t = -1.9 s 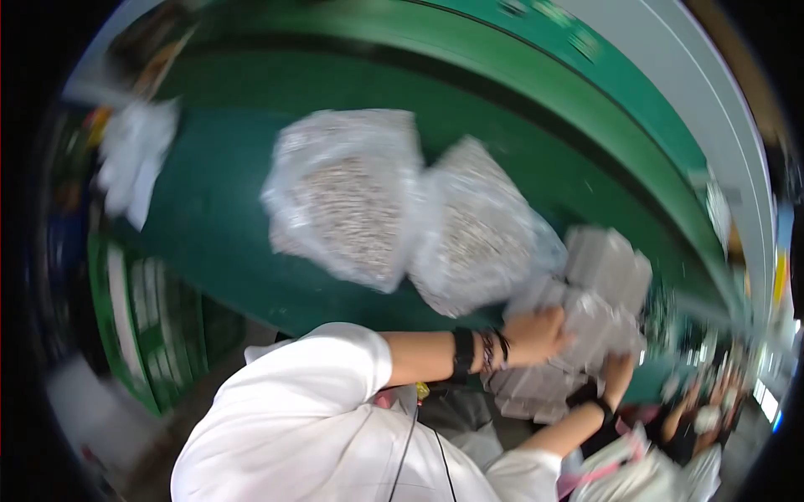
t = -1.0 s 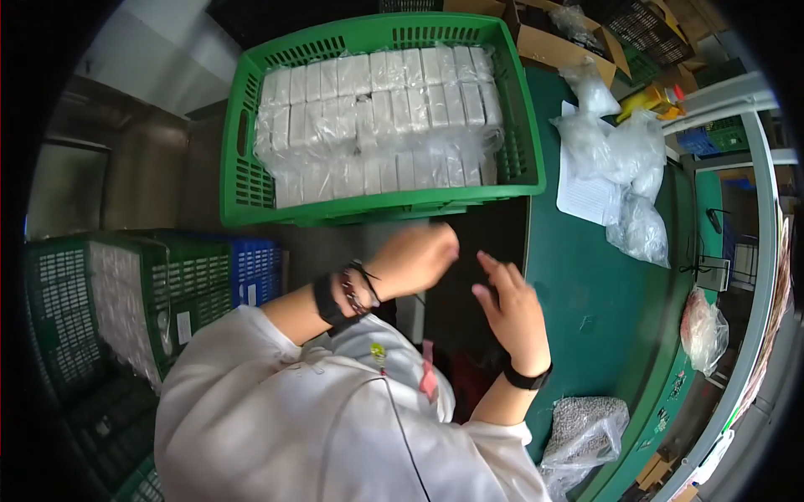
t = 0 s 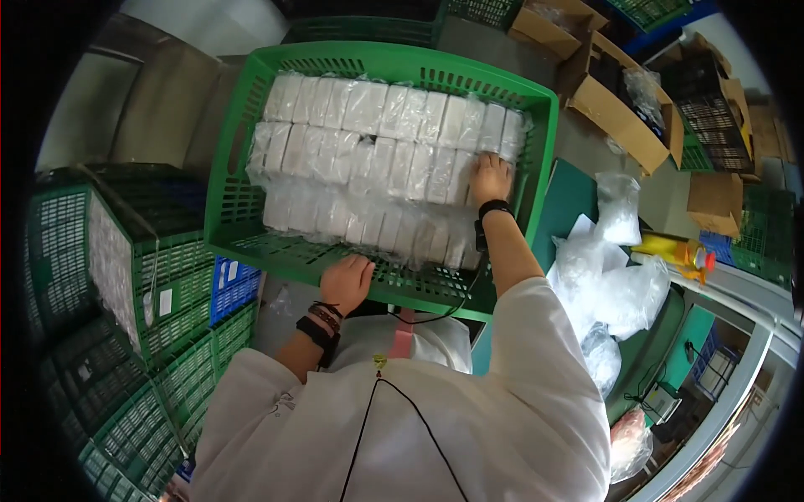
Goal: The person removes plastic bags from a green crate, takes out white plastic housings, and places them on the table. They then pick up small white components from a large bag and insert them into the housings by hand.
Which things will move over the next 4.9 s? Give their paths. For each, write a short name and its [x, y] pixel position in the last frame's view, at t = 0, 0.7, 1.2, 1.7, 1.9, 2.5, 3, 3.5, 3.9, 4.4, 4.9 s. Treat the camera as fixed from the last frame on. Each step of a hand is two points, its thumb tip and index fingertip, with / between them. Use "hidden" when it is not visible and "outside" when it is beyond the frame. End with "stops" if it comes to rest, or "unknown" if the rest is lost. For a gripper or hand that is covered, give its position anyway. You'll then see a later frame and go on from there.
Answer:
bunch of clear plastic bags: [450, 176] [464, 192] [471, 201] [460, 208] [454, 205] [445, 210] [441, 212] [446, 217] [438, 254] [444, 253] [445, 262]
left hand: [370, 267]/[365, 269] [463, 172]/[465, 158] [433, 162]/[434, 153] [412, 185]/[415, 173] [395, 173]/[392, 157] [400, 172]/[394, 161] [418, 183]/[414, 164] [439, 191]/[449, 176] [436, 232]/[444, 225] [422, 262]/[421, 259] [440, 293]/[443, 281]
right hand: [474, 162]/[481, 159] [474, 172]/[484, 173] [436, 172]/[441, 166] [420, 184]/[423, 179] [410, 177]/[412, 170] [472, 184]/[480, 179] [448, 191]/[461, 181] [456, 188]/[472, 176] [447, 229]/[454, 225] [448, 275]/[449, 270] [452, 303]/[452, 294]

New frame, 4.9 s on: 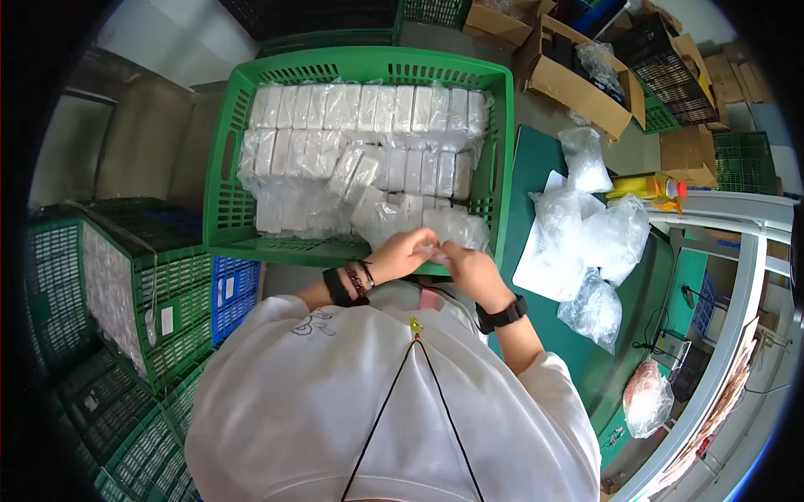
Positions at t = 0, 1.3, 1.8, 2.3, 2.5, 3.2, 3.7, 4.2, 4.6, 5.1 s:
bunch of clear plastic bags: [433, 228] [538, 242] [467, 259] [485, 260] [459, 262] [344, 265] [339, 236] [397, 246] [495, 255] [464, 267]
left hand: [434, 254]/[434, 243] [402, 213]/[398, 207] [448, 245]/[464, 215] [371, 172]/[371, 156] [367, 195]/[366, 178] [344, 250]/[343, 248] [342, 241]/[341, 221] [353, 211]/[373, 178] [342, 178]/[336, 162] [332, 150]/[326, 136]
right hand: [447, 263]/[445, 255] [528, 246]/[537, 223] [451, 255]/[448, 237] [483, 266]/[491, 249] [467, 271]/[473, 256] [377, 260]/[375, 226] [350, 234]/[352, 210] [420, 240]/[421, 218] [495, 246]/[505, 238] [461, 269]/[473, 260]

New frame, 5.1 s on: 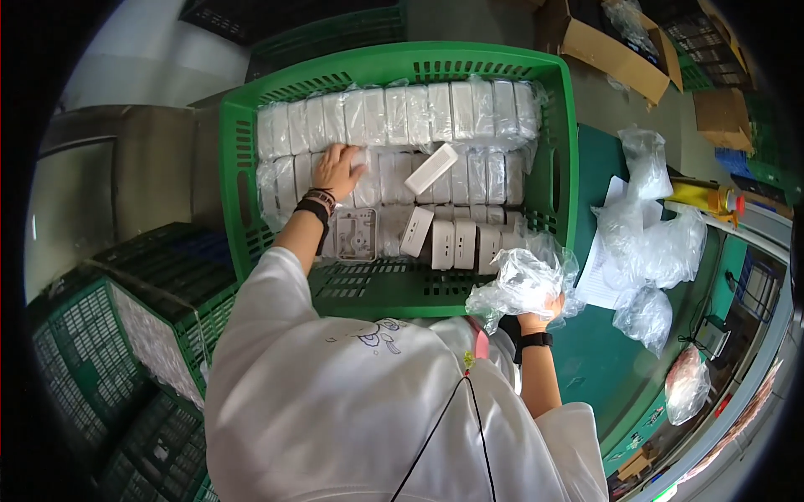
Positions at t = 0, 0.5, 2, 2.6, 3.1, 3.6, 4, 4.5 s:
bunch of clear plastic bags: [525, 284] [524, 285] [491, 302] [505, 285] [584, 354] [593, 376] [590, 431] [591, 394]
left hand: [365, 163]/[354, 147] [370, 161]/[360, 156] [452, 303]/[455, 301] [452, 328]/[480, 291] [542, 329]/[552, 319] [644, 333]/[639, 336] [636, 380]/[637, 374] [607, 397]/[613, 390]
right hand: [522, 286]/[535, 276] [521, 287]/[532, 278] [449, 306]/[454, 270] [459, 279]/[480, 246] [597, 354]/[611, 332] [584, 361]/[589, 348] [591, 411]/[602, 394] [575, 394]/[574, 395]

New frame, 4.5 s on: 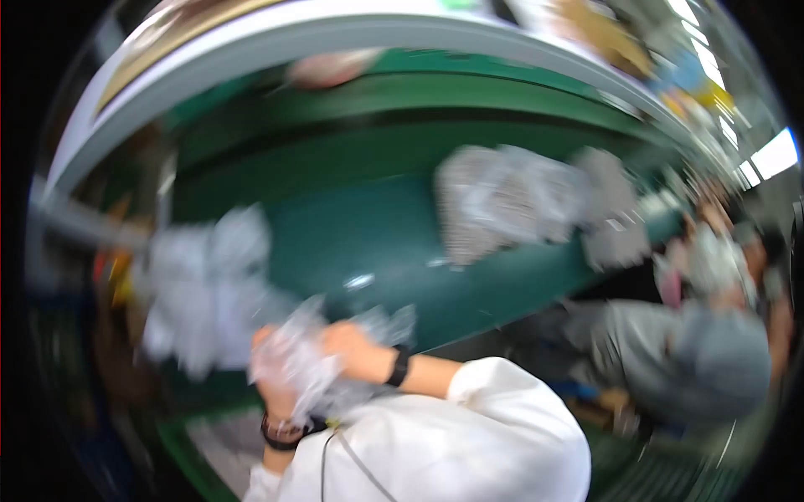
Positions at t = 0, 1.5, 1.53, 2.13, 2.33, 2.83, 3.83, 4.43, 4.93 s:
bunch of clear plastic bags: [301, 358] [281, 290] [289, 289] [295, 314] [334, 287] [291, 296] [313, 246] hidden hidden
left hand: [284, 352]/[277, 341] [288, 336]/[275, 317] [295, 343]/[282, 324] [292, 352]/[282, 326] [317, 369]/[312, 351] [270, 336]/[260, 325] [275, 301]/[265, 295] outside outside
right hand: [321, 361]/[326, 357] [281, 310]/[275, 285] [294, 296]/[287, 275] [296, 319]/[286, 327] [328, 289]/[314, 297] [297, 327]/[286, 324] [301, 270]/[290, 262] outside outside

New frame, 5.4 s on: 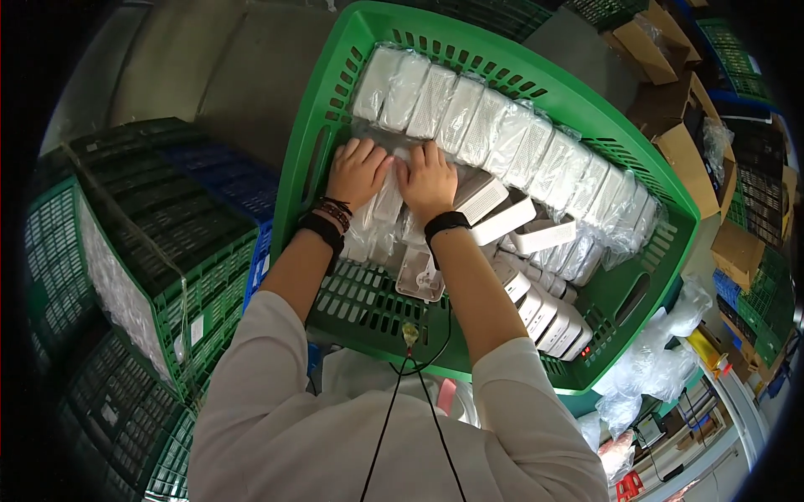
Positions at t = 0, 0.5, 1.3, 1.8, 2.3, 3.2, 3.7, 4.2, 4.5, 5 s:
bunch of clear plastic bags: [383, 191] [393, 200] [564, 323] [604, 227] [595, 221] [615, 298] [600, 374] [554, 398] [569, 380] [543, 270]
left hand: [390, 161]/[380, 157] [358, 230]/[355, 229] [582, 291]/[585, 276] [605, 195]/[615, 169] [591, 186]/[599, 173] [624, 272]/[621, 269] [635, 380]/[606, 389] [589, 217]/[597, 214] [653, 286]/[654, 291] [631, 389]/[625, 370]
right hand: [403, 162]/[415, 150] [381, 236]/[388, 231] [585, 322]/[630, 296] [632, 214]/[638, 201] [611, 200]/[620, 190] [626, 305]/[630, 293] [597, 369]/[592, 362] [559, 416]/[557, 405] [580, 393]/[583, 381] [554, 305]/[557, 292]

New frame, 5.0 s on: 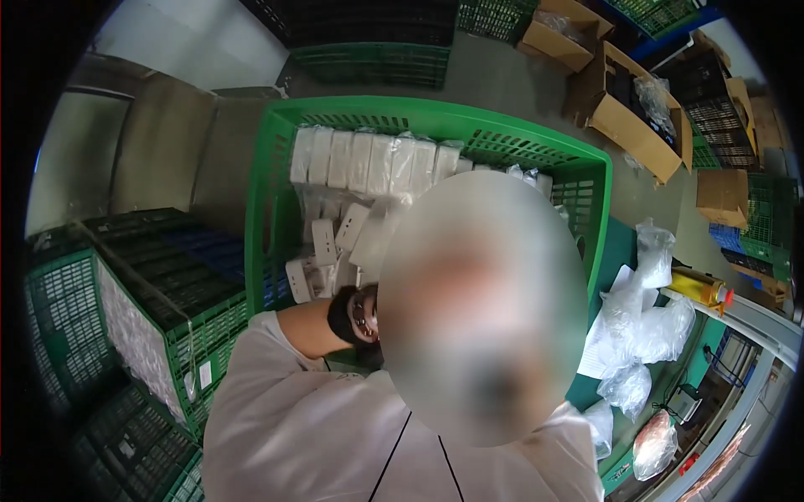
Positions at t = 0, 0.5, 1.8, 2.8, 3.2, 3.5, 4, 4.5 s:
bunch of clear plastic bags: [460, 259] [417, 194] [481, 346] [444, 326] [473, 370] [473, 376] [493, 384] [505, 429]
left hand: [482, 303]/[485, 293] [388, 154]/[386, 144] [353, 300]/[353, 295] [355, 173]/[357, 147] [337, 142]/[333, 137] [325, 139]/[315, 143] [346, 224]/[335, 227] [487, 501]/[475, 489]
right hand: [468, 285]/[468, 273] [422, 168]/[426, 162] [510, 365]/[510, 367] [475, 366]/[465, 341] [477, 424]/[472, 404] [475, 404]/[471, 385] [484, 410]/[482, 392] [442, 403]/[450, 387]

